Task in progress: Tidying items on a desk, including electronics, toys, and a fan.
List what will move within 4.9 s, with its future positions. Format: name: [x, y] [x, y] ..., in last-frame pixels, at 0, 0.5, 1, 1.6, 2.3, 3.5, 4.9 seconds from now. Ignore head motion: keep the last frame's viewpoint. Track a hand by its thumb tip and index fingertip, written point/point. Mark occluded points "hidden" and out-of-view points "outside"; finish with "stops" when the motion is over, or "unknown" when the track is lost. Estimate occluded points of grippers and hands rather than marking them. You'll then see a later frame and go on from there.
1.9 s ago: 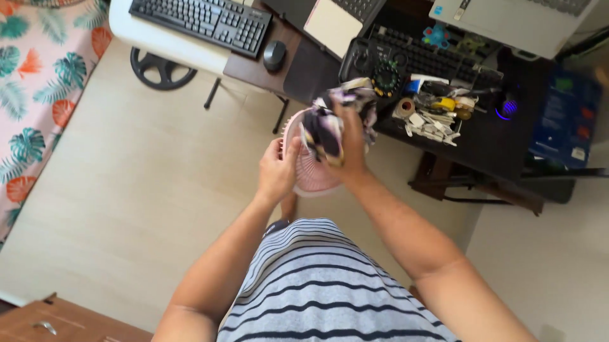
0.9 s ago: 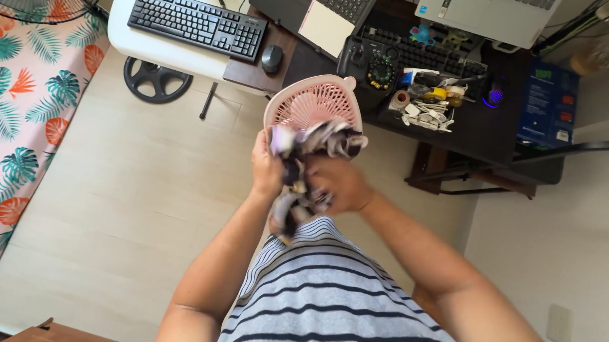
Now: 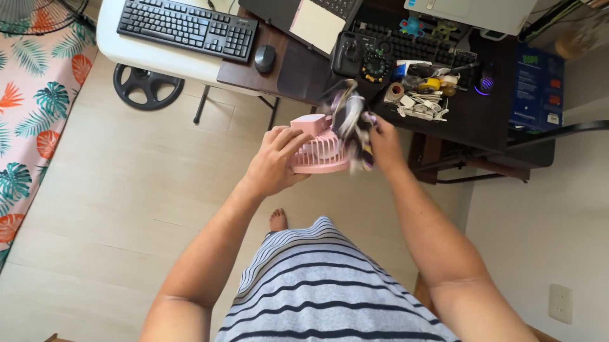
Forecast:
small pink desk fan: [319, 147] [314, 126] [331, 143] [337, 159] [328, 130] [259, 95] [283, 60]
striped cleaning cloth: [350, 123] [353, 144] [325, 131] [330, 98] [379, 89] [346, 179] [349, 139]
left hand: [307, 174]/[310, 136] [310, 169]/[330, 154] [311, 174]/[333, 173] [320, 172]/[343, 169] [305, 141]/[290, 110] [251, 95]/[226, 90] [335, 91]/[357, 39]
right hand: [346, 136]/[350, 115] [373, 138]/[376, 128] [346, 143]/[354, 112] [336, 116]/[347, 97] [379, 113]/[355, 118] [359, 170]/[354, 161] [365, 132]/[369, 110]

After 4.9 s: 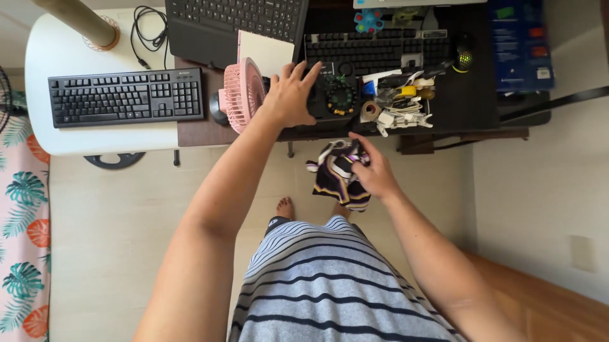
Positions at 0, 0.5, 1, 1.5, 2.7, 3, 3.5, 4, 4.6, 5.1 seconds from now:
striped cleaning cloth: [340, 174] [329, 141] [329, 145] [334, 150] [491, 157] [474, 128] [484, 146] [493, 148] [420, 157] [313, 82]
small black mouse: hidden [305, 99] [311, 101] [311, 104] [484, 136] [470, 111] [459, 102] [449, 93] stops
dark green bead bracelets: [341, 96] [341, 96] [338, 98] [339, 104] [502, 126] [488, 96] [480, 106] stops
left hand: [309, 124]/[317, 62] [301, 128]/[300, 66] [305, 127]/[308, 65] [306, 128]/[312, 68] [467, 159]/[483, 113] [457, 131]/[460, 89] [444, 122]/[445, 84] [456, 118]/[465, 107] [411, 154]/[416, 137] [291, 131]/[284, 117]
right hand: [354, 163]/[352, 135] [327, 135]/[339, 98] [327, 132]/[342, 112] [331, 132]/[344, 116] [489, 138]/[500, 130] [473, 121]/[483, 106] [491, 134]/[491, 120] [504, 145]/[500, 130] [426, 160]/[429, 138] [309, 114]/[326, 67]

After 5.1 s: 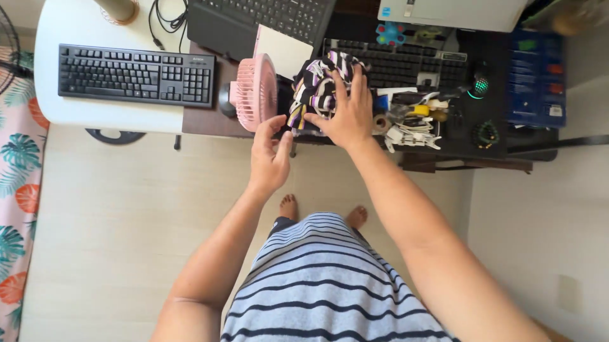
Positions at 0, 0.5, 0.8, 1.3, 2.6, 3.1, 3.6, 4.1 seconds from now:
striped cleaning cloth: [319, 87] [347, 83] [307, 108] [337, 100] [308, 123] [330, 141] [357, 119] [322, 129]
left hand: [288, 134]/[283, 119] [289, 129]/[285, 109] [293, 125]/[286, 104] [300, 119]/[294, 99] [308, 87]/[306, 63] [327, 97]/[324, 65] [334, 99]/[334, 74] [316, 135]/[303, 114]
right hand: [311, 119]/[334, 74] [344, 116]/[357, 83] [308, 139]/[307, 114] [328, 125]/[334, 107] [288, 145]/[295, 117] [315, 159]/[324, 145] [337, 147]/[359, 134] [332, 147]/[318, 131]

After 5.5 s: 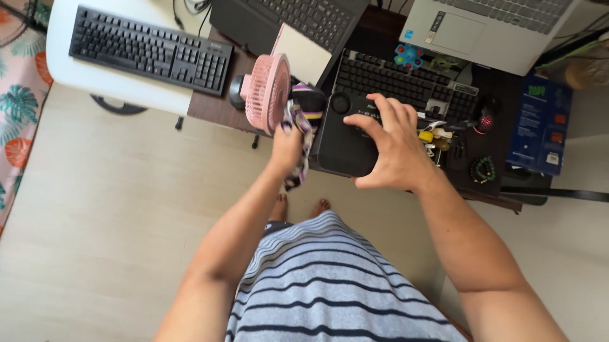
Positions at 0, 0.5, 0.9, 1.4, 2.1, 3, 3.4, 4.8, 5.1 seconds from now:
striped cleaning cloth: [301, 128] [359, 114] [382, 135] [349, 103] [327, 203] [335, 107] [326, 133] [281, 184] [296, 155]
black box speaker: [350, 135] [332, 177] [317, 183] [338, 159] [335, 124] [358, 146] [348, 205] [327, 99] [331, 107]
left hand: [302, 120]/[308, 121] [353, 125]/[357, 107] [378, 135]/[376, 138] [340, 104]/[346, 107] [322, 139]/[347, 151] [321, 105]/[327, 96] [334, 133]/[345, 137] [270, 167]/[282, 164] [289, 141]/[306, 134]
right hand: [357, 179]/[348, 122] [346, 214]/[324, 163] [328, 225]/[305, 177] [337, 204]/[329, 145] [333, 170]/[377, 100] [347, 177]/[378, 120] [368, 248]/[368, 172] [331, 135]/[322, 89] [307, 155]/[317, 91]

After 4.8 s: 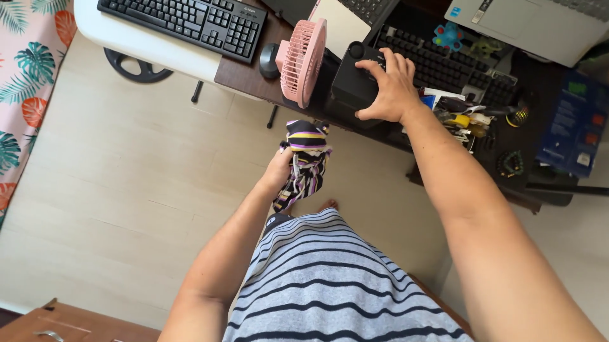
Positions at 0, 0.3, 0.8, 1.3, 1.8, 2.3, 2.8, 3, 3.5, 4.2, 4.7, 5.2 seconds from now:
striped cleaning cloth: [304, 163] [326, 132] [376, 71] [397, 112] [325, 135] [338, 129] [389, 174] [410, 186] [453, 198] [428, 184] [329, 155] [313, 152]
black box speaker: [362, 78] [372, 87] stops
small black mouse: [489, 141] [489, 141] [489, 141] [489, 141] [489, 141] [489, 141] [489, 141] [489, 141] [483, 140] [542, 134] [368, 76] [363, 74]
left hand: [295, 144]/[306, 144] [321, 115]/[338, 111] [331, 105]/[346, 63] [333, 113]/[345, 82] [335, 99]/[345, 84] [327, 107]/[339, 71] [382, 184]/[404, 148] [401, 195]/[426, 165] [446, 210]/[465, 177] [423, 195]/[439, 158] [325, 167]/[337, 124] [307, 164]/[321, 122]
right hand: [361, 116]/[357, 67] [340, 130]/[359, 63] [367, 93]/[378, 70] [410, 113]/[405, 104] [339, 121]/[358, 107] [331, 165]/[330, 148] [446, 167]/[436, 163] [479, 166]/[493, 164] [469, 145]/[487, 136] [509, 133]/[550, 119] [351, 88]/[384, 63] [338, 80]/[389, 59]

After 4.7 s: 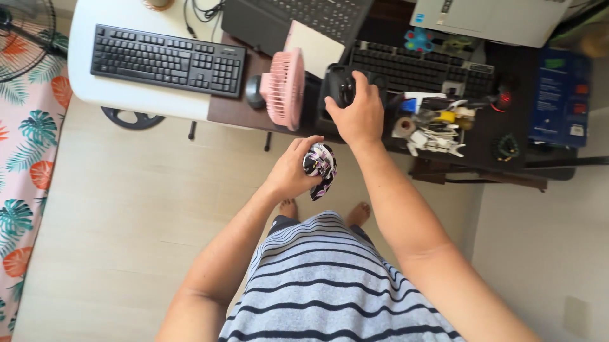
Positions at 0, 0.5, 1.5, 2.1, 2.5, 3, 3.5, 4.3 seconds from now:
striped cleaning cloth: [320, 168] [304, 168] [488, 193] [468, 184] [366, 174] [321, 155] [322, 155] [311, 166]
small black mouse: [343, 87] [337, 86] [341, 92] [341, 92] [341, 92] [341, 92] [341, 92] [330, 74]
dark green bead bracelets: [506, 147] [506, 147] [503, 141] [507, 155] [404, 115] [369, 98] [372, 99] hidden
left hand: [317, 180]/[321, 138] [300, 180]/[306, 138] [481, 200]/[511, 164] [465, 191]/[483, 153] [366, 183]/[370, 143] [323, 157]/[328, 117] [321, 161]/[329, 121] [313, 174]/[316, 134]
right hand: [329, 100]/[355, 73] [316, 94]/[360, 68] [487, 160]/[504, 147] [508, 151]/[507, 150] [412, 115]/[409, 115] [360, 117]/[368, 100] [377, 103]/[391, 88] [327, 92]/[346, 56]

